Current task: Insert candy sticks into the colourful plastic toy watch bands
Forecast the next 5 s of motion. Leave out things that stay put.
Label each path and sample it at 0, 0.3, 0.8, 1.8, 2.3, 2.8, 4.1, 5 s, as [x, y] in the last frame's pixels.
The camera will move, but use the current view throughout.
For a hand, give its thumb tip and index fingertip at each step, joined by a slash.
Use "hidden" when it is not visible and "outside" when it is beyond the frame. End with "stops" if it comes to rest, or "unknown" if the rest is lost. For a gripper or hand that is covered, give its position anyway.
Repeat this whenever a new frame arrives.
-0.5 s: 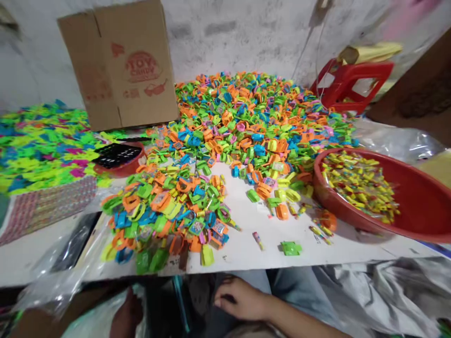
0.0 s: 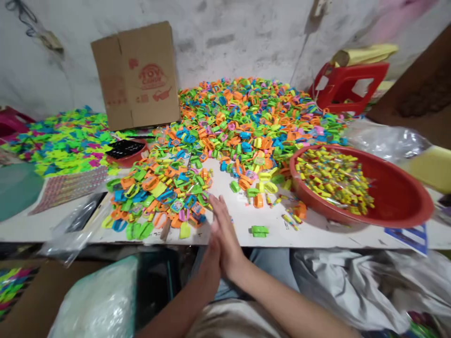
green toy watch band: [235, 187] [235, 187] [235, 187] [236, 185] [236, 207] [234, 231] [230, 244] hidden
pink and yellow candy stick: [231, 222] [231, 222] [227, 219] [364, 226] [314, 228] [254, 229] [245, 250] hidden
right hand: [213, 222]/[206, 198] [223, 270]/[218, 231] [231, 218]/[232, 218] [367, 227]/[365, 226] [293, 224]/[292, 219] [260, 233]/[253, 224] [243, 252]/[243, 252] [273, 228]/[272, 222]

